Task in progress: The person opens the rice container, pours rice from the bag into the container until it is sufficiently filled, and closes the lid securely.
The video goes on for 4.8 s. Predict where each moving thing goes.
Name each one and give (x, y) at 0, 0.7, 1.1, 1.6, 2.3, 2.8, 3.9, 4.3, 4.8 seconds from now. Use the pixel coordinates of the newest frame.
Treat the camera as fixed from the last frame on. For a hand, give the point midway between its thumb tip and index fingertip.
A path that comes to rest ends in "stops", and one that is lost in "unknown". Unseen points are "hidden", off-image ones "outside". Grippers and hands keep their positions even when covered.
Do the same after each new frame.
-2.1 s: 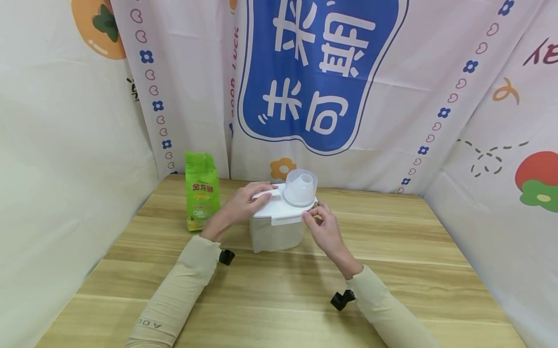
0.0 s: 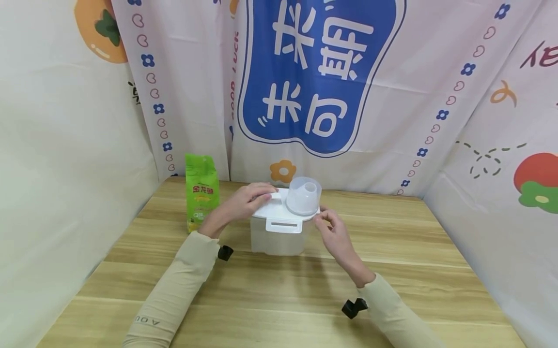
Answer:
left hand: (266, 195) (270, 191) (273, 186) (279, 184) (280, 188) stops
right hand: (307, 219) (314, 200) (311, 205) (308, 211) (309, 210) stops

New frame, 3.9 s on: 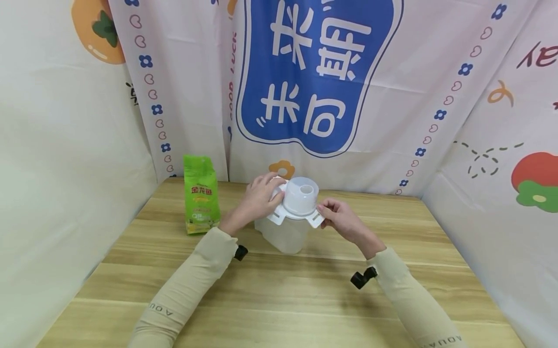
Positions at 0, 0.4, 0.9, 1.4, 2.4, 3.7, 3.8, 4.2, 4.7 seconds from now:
left hand: (278, 188) (278, 189) (278, 190) (261, 181) (253, 199) (264, 210) stops
right hand: (308, 210) (311, 209) (311, 208) (311, 203) (304, 195) (304, 198) (304, 198) (303, 193) (304, 190)

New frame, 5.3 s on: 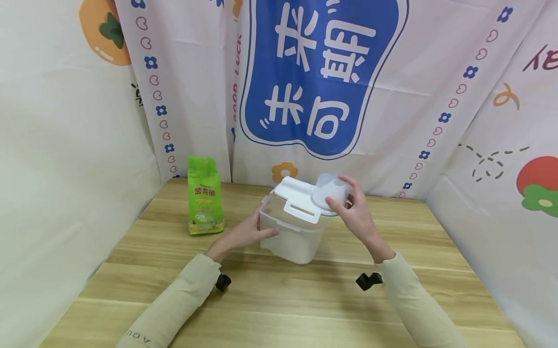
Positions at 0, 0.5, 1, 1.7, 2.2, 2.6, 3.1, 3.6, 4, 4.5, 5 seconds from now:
white container lid with measuring cup: (311, 197) (334, 199) (359, 200) (380, 210) (387, 218) (390, 224) (392, 228) stops
left hand: (266, 212) (267, 212) (267, 213) (266, 214) (266, 213) (266, 214) (266, 216) (266, 216) (265, 216) (254, 211) (234, 203)
right hand: (325, 188) (347, 191) (371, 194) (387, 203) (395, 209) (400, 216) (398, 222) (400, 216) (385, 211) (345, 217) (317, 226)

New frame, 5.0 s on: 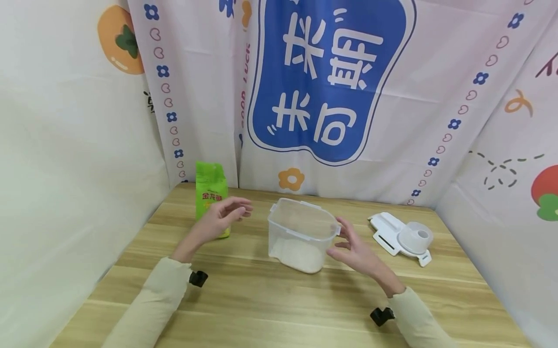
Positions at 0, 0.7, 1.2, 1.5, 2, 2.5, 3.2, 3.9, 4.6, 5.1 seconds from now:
green rice bag: (211, 195) (211, 195) (211, 195) (211, 195) (213, 200) (212, 201) (213, 201) (213, 198) (216, 184) (219, 180)
left hand: (241, 207) (193, 192) (180, 192) (187, 191) (207, 202) (212, 217) (212, 218) (212, 215) (214, 203) (214, 190)
right hand: (323, 232) (314, 231) (314, 229) (313, 229) (311, 231) stops

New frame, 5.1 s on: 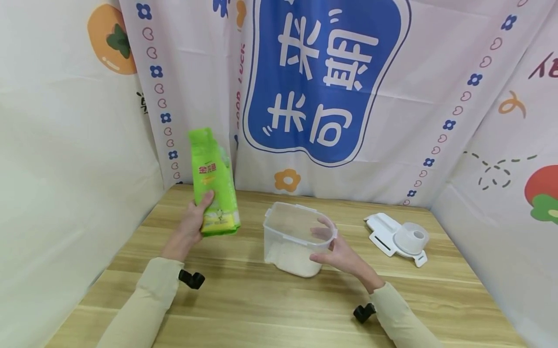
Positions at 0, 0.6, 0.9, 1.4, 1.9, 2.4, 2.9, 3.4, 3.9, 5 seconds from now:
green rice bag: (214, 183) (235, 174) (250, 176) (265, 182) (270, 191) (279, 202) (282, 208) stops
left hand: (209, 192) (224, 182) (235, 185) (248, 188) (250, 195) (260, 202) (265, 206) (269, 209) (272, 209) (273, 203)

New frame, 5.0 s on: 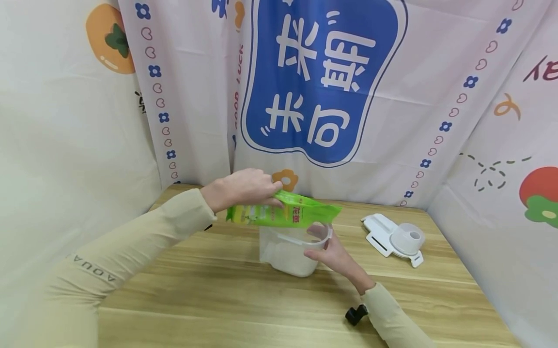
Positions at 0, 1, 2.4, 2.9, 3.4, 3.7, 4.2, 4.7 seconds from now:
left hand: (270, 202) (271, 200) (278, 199) (281, 196) stops

